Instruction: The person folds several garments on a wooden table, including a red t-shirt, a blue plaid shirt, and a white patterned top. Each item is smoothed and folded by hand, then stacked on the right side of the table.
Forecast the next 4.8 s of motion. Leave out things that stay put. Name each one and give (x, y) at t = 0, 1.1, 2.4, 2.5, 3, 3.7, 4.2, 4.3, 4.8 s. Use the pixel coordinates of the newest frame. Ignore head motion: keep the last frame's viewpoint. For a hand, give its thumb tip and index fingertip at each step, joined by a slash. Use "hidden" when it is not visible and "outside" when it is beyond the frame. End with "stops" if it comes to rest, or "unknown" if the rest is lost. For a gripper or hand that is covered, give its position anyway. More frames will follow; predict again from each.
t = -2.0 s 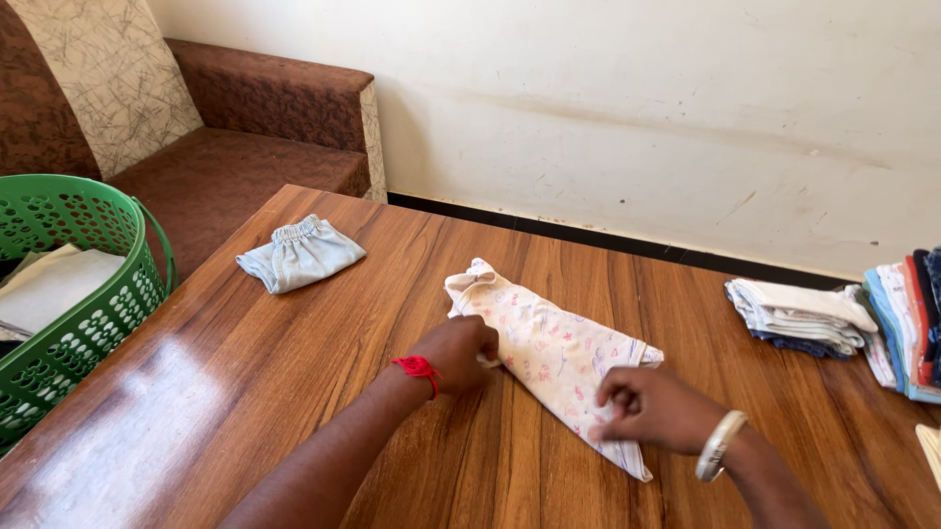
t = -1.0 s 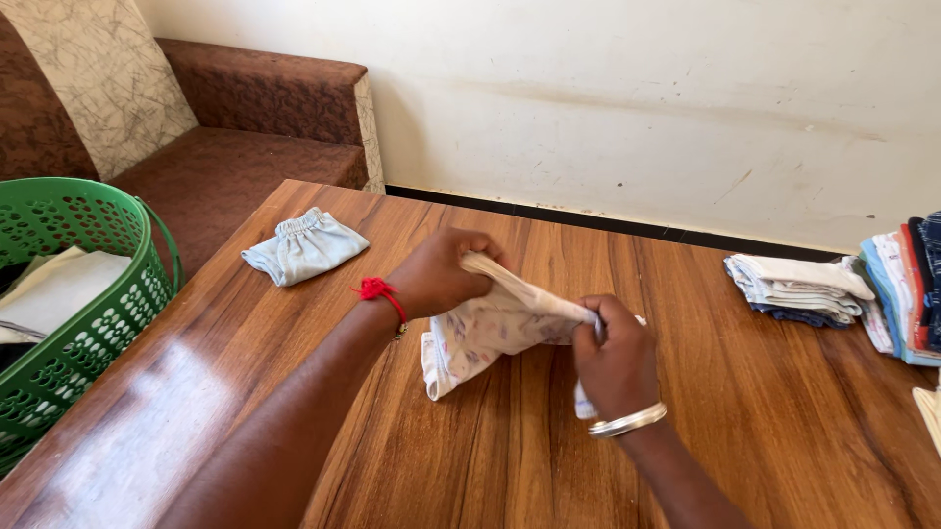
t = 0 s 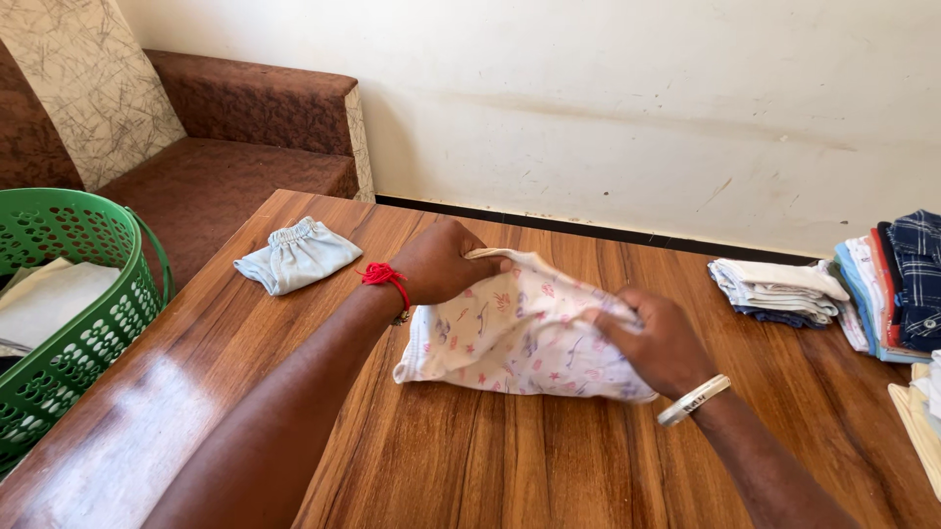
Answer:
white patterned sleeveless top: (522, 334) (555, 301) (557, 346) stops
left hand: (508, 269)/(478, 283) (448, 333)/(444, 335) (559, 370)/(501, 296) (559, 377)/(504, 303) (564, 402)/(497, 315) (556, 318)/(524, 273) (554, 339)/(523, 269) (552, 340)/(519, 267) (564, 337)/(514, 274)
right hand: (606, 323)/(614, 336) (677, 361)/(655, 357) (596, 373)/(635, 333) (593, 368)/(640, 332) (499, 318)/(514, 288) (553, 333)/(604, 291) (507, 310)/(529, 271) (500, 306)/(520, 276) (582, 304)/(622, 278)

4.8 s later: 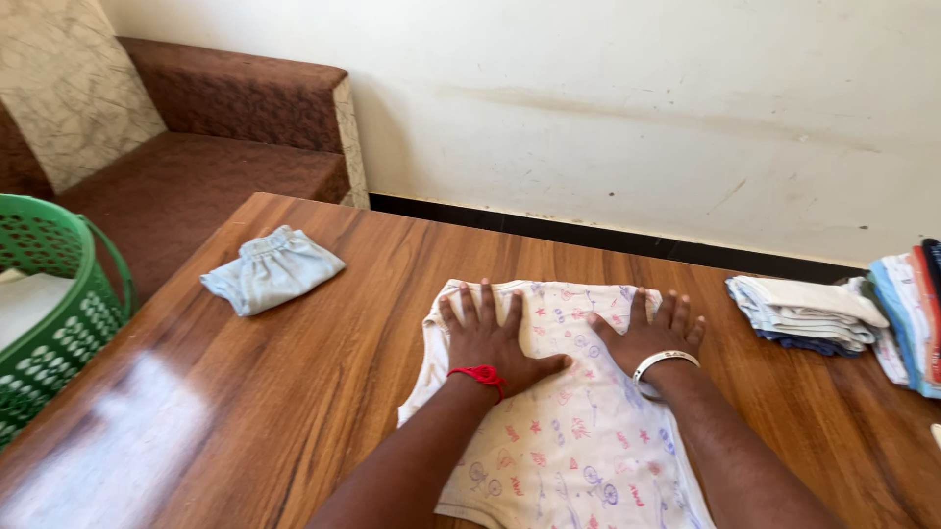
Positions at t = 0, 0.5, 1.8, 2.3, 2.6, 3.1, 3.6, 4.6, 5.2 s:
left hand: (570, 363)/(514, 287) (555, 349)/(509, 284) (557, 376)/(515, 308) (553, 373)/(512, 306) (539, 363)/(519, 296) (555, 377)/(531, 313) (579, 455)/(530, 347) (553, 426)/(535, 363) (540, 474)/(491, 362)
right hand: (590, 320)/(634, 289) (557, 326)/(585, 291) (537, 326)/(567, 287) (611, 319)/(657, 288) (513, 362)/(539, 327) (591, 368)/(629, 326) (645, 371)/(696, 342) (558, 400)/(565, 360) (633, 421)/(674, 371)

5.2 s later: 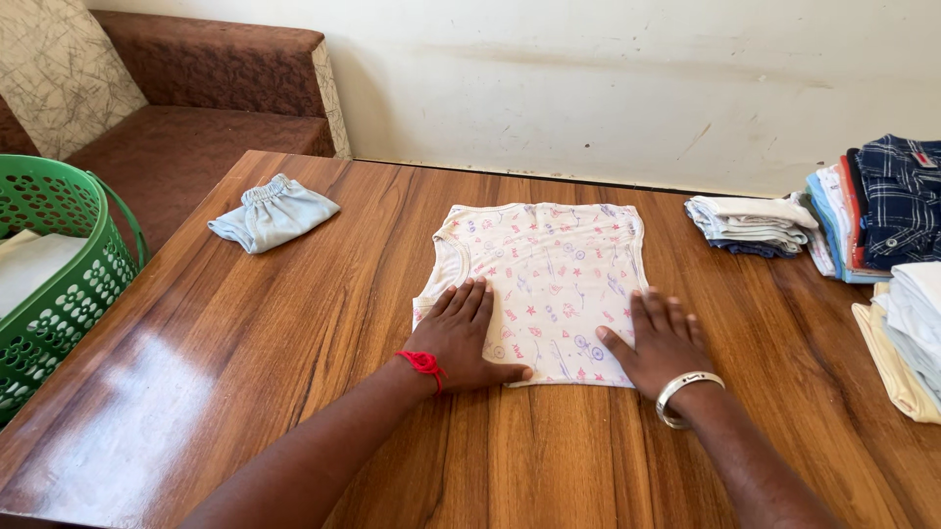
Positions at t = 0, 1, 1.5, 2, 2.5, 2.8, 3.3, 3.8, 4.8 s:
white patterned sleeveless top: (541, 291) (541, 291) (541, 291) (541, 291) (541, 291) (539, 294) (535, 282) (596, 124) (537, 274)
left hand: (526, 369)/(482, 287) (541, 298)/(529, 259) (543, 331)/(509, 257) (536, 356)/(499, 274) (500, 272)/(469, 259) (466, 230)/(447, 218) (471, 225)/(461, 222) (470, 152)/(463, 141) (523, 364)/(507, 331)
right hand: (604, 328)/(639, 289) (543, 296)/(561, 263) (583, 297)/(623, 267) (560, 330)/(585, 289) (599, 293)/(623, 277) (636, 257)/(665, 234) (626, 231)/(639, 231) (698, 166)/(690, 146) (574, 366)/(578, 357)

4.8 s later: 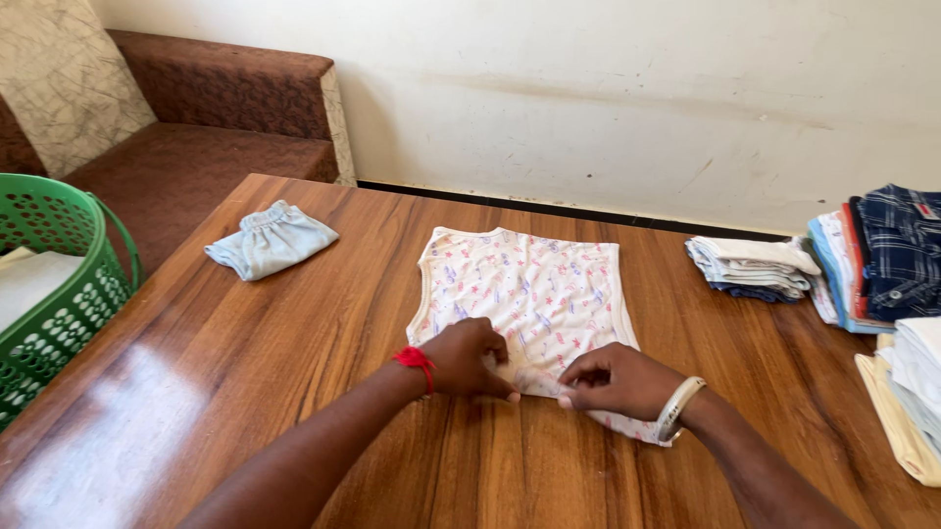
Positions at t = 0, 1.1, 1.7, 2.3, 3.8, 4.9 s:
white patterned sleeveless top: (529, 316) (521, 326) (521, 326) (521, 326) (540, 357) (521, 368)
left hand: (514, 402)/(499, 365) (526, 402)/(474, 296) (515, 391)/(461, 302) (520, 332)/(483, 276) (430, 307)/(436, 295) (673, 309)/(660, 307)
right hand: (566, 405)/(570, 395) (540, 336)/(583, 304) (544, 327)/(573, 289) (553, 334)/(588, 299) (665, 343)/(670, 337) (780, 350)/(745, 342)

